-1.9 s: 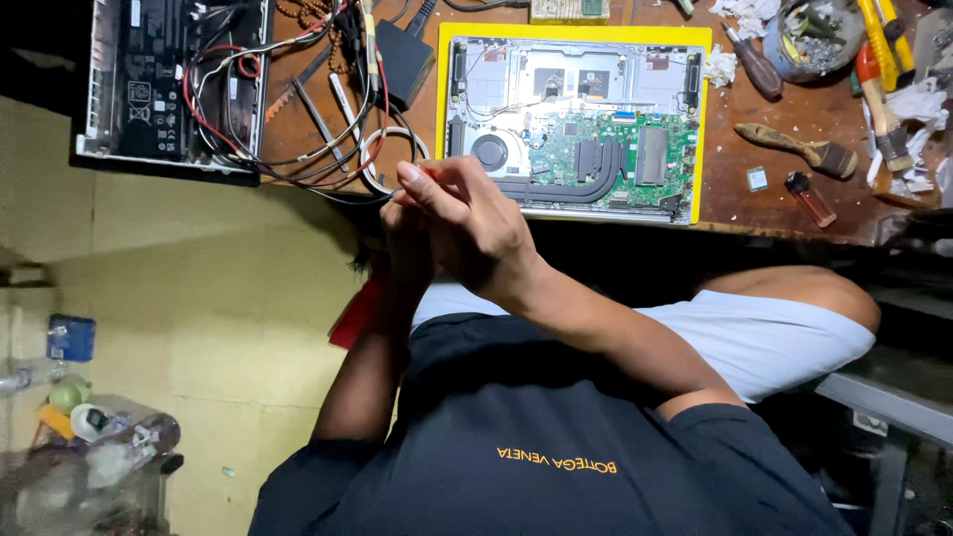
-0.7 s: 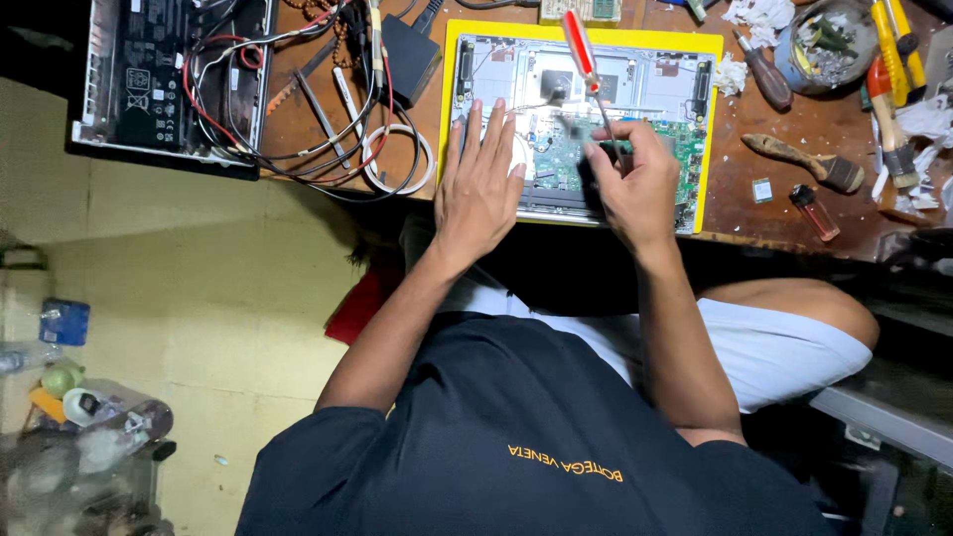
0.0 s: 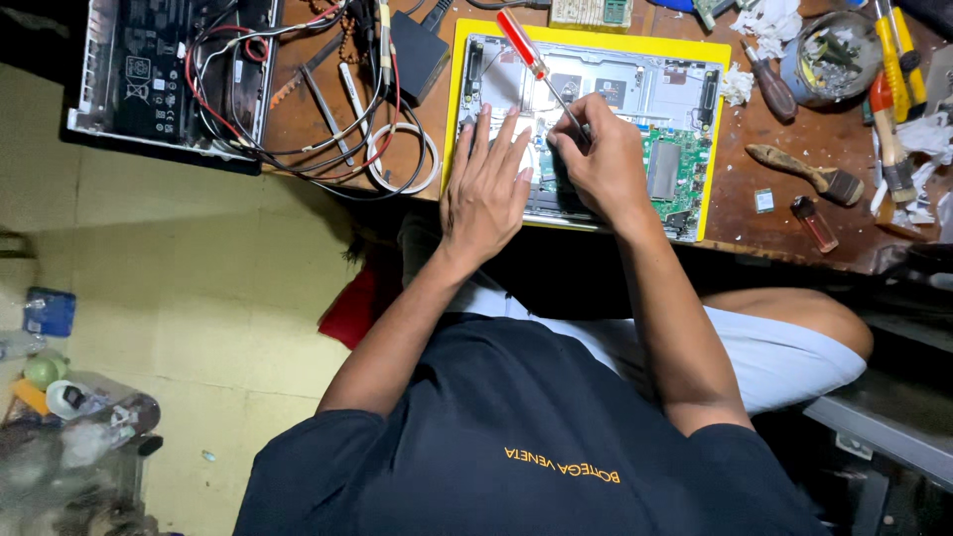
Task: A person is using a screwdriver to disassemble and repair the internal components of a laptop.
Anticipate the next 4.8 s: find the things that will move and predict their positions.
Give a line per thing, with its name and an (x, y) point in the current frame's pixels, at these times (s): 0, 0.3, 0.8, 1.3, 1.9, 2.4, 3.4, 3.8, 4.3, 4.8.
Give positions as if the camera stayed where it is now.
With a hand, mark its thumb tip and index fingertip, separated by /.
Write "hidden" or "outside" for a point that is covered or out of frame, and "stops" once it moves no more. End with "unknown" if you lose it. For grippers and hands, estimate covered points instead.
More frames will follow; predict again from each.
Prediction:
red-handled screwdriver: (542, 74) (527, 92) (532, 106) (528, 139) (521, 148) (520, 145) (517, 148) (586, 85) (609, 72) (609, 71)
left hand: (529, 169)/(527, 129) (532, 173)/(541, 138) (533, 175)/(548, 141) (530, 179)/(546, 146) (531, 179)/(549, 144) (531, 178)/(549, 145) (532, 181)/(550, 143) (535, 144)/(540, 128) (547, 134)/(547, 139) (545, 132)/(546, 138)
right hand: (557, 136)/(563, 125) (556, 142)/(556, 138) (569, 147)/(571, 135) (571, 157)/(559, 151) (568, 169)/(554, 146) (566, 171)/(550, 145) (562, 175)/(550, 143) (591, 145)/(575, 133) (610, 127)/(595, 123) (610, 128)/(594, 124)

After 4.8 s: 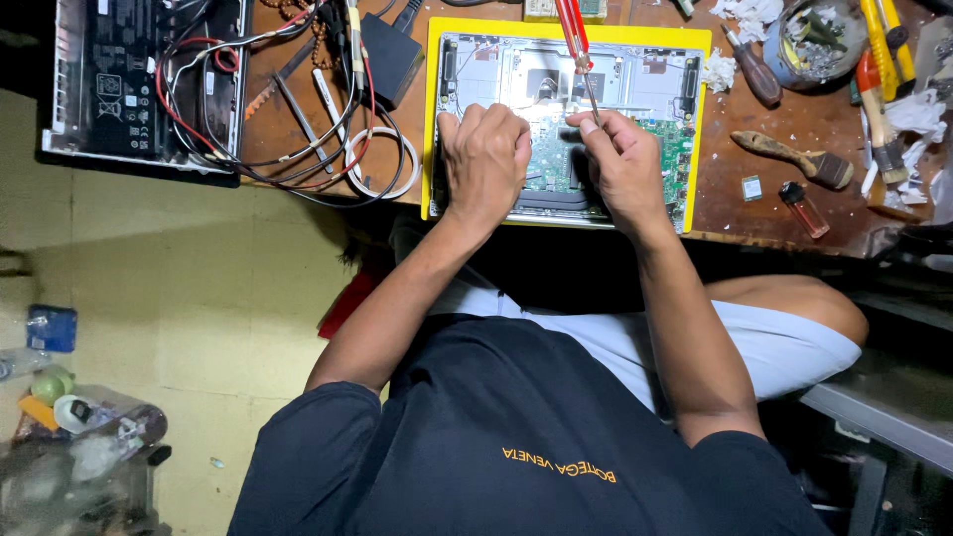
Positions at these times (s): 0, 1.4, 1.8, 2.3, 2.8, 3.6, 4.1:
red-handled screwdriver: (584, 65) (713, 62) (709, 63) (752, 66) (718, 128) (695, 128) (695, 131)
left hand: (522, 130)/(524, 137) (471, 129)/(482, 118) (473, 130)/(484, 120) (476, 133)/(485, 117) (597, 190)/(587, 139) (588, 167)/(584, 148) (585, 168)/(580, 153)
right hand: (588, 123)/(572, 120) (693, 96)/(671, 92) (689, 98)/(669, 94) (729, 99)/(701, 91) (650, 136)/(659, 130) (641, 135)/(647, 137) (639, 134)/(644, 137)

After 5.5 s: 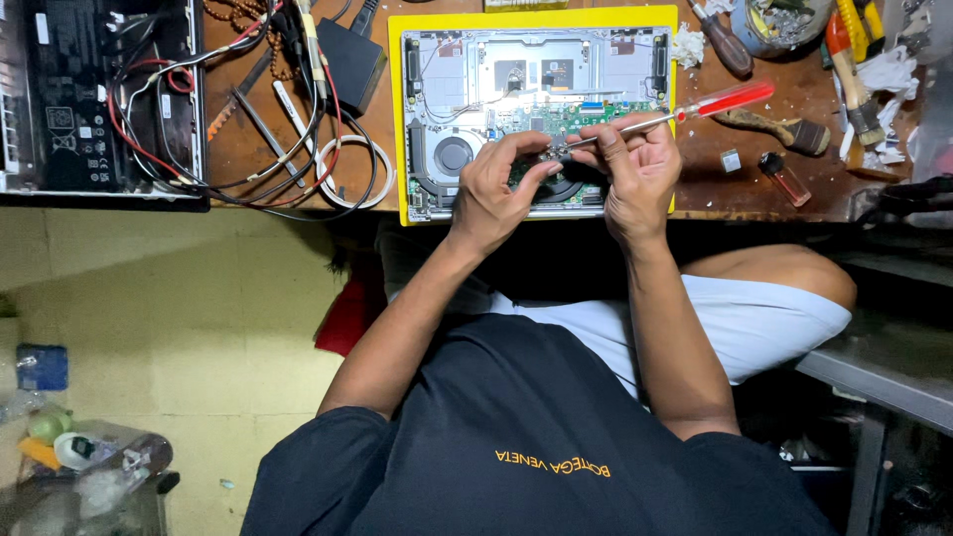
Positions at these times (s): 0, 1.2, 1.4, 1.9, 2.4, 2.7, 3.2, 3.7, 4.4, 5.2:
red-handled screwdriver: (667, 118) (669, 140) (682, 140) (727, 150) (732, 158) (739, 156) (755, 151) (677, 169) (633, 188) (618, 180)
left hand: (561, 162)/(550, 142) (536, 142)/(535, 149) (519, 127)/(524, 131) (548, 114)/(570, 134) (548, 122)/(561, 137) (556, 126)/(562, 142) (564, 129)/(573, 145) (567, 173)/(565, 110) (568, 196)/(602, 172) (575, 187)/(594, 201)
right hand: (606, 123)/(614, 125) (598, 136)/(608, 139) (620, 132)/(632, 134) (657, 133)/(673, 138) (658, 136)/(669, 143) (661, 136)/(671, 143) (678, 131)/(685, 140) (621, 180)/(624, 183) (581, 184)/(613, 202) (622, 193)/(655, 140)

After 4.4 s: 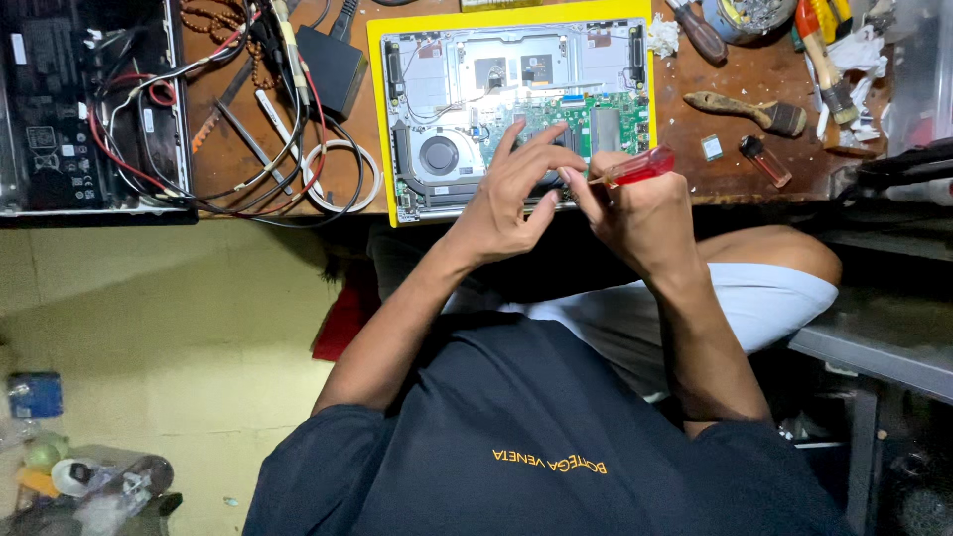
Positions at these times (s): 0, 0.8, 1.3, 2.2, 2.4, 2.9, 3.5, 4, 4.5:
red-handled screwdriver: (615, 176) (625, 156) (649, 154) (637, 168) (659, 164) (671, 119) (632, 103) stops
left hand: (553, 188)/(584, 163) (559, 179)/(578, 191) (594, 171)/(608, 187) (594, 173)/(606, 190) (587, 181)/(613, 179) (559, 170)/(564, 132) (472, 126)/(420, 77) (446, 117)/(434, 116) (424, 140)/(435, 133)
right hand: (564, 175)/(596, 191) (602, 179)/(630, 124) (603, 184)/(668, 149) (606, 168)/(665, 146) (622, 163)/(699, 142) (616, 119)/(622, 109) (602, 97)/(608, 96) stops

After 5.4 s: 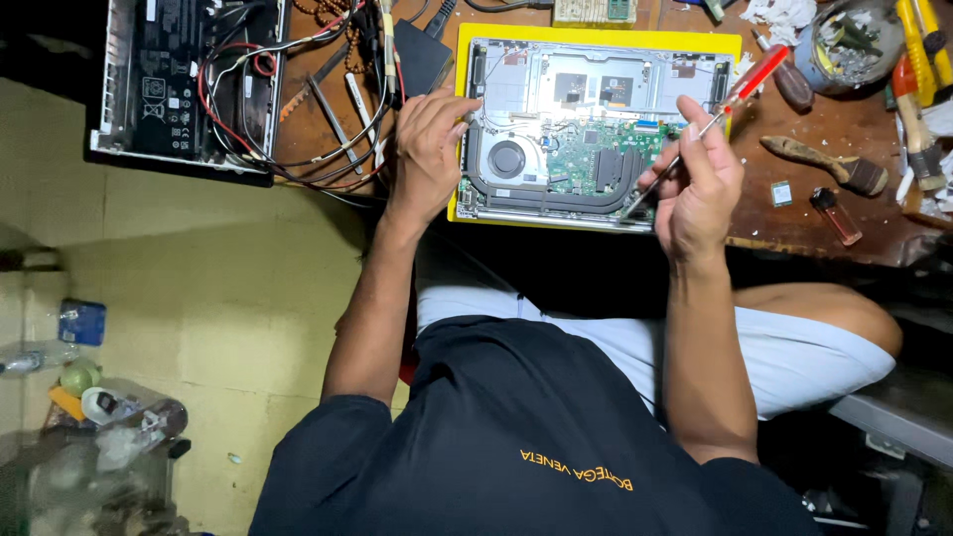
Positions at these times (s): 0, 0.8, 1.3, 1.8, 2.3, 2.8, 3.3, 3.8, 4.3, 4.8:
red-handled screwdriver: (715, 119) (658, 135) (638, 128) stops
left hand: (455, 123)/(475, 102) (474, 113)/(484, 101) (459, 112)/(472, 97) (456, 112)/(471, 100) (456, 112)/(470, 96) (458, 113)/(472, 97) (487, 111)/(475, 114) (510, 100)/(488, 106) (480, 97)/(476, 99) (486, 97)/(478, 95)
right hand: (693, 127)/(687, 102) (667, 165)/(675, 149) (607, 131)/(613, 126) (488, 128)/(503, 122) (501, 101)/(500, 102) (496, 120)/(488, 110) (525, 83)/(513, 69) (514, 96)/(496, 69) stops

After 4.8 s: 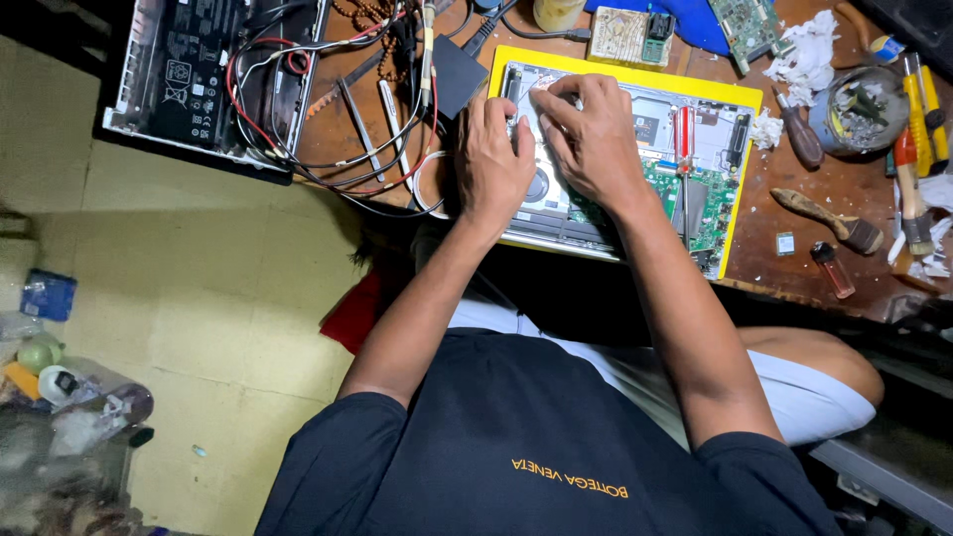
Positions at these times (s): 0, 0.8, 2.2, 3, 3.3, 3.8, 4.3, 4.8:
left hand: (521, 121)/(513, 118) (518, 121)/(513, 119) (522, 139)/(516, 112) (519, 151)/(517, 131) (524, 156)/(518, 132) stops

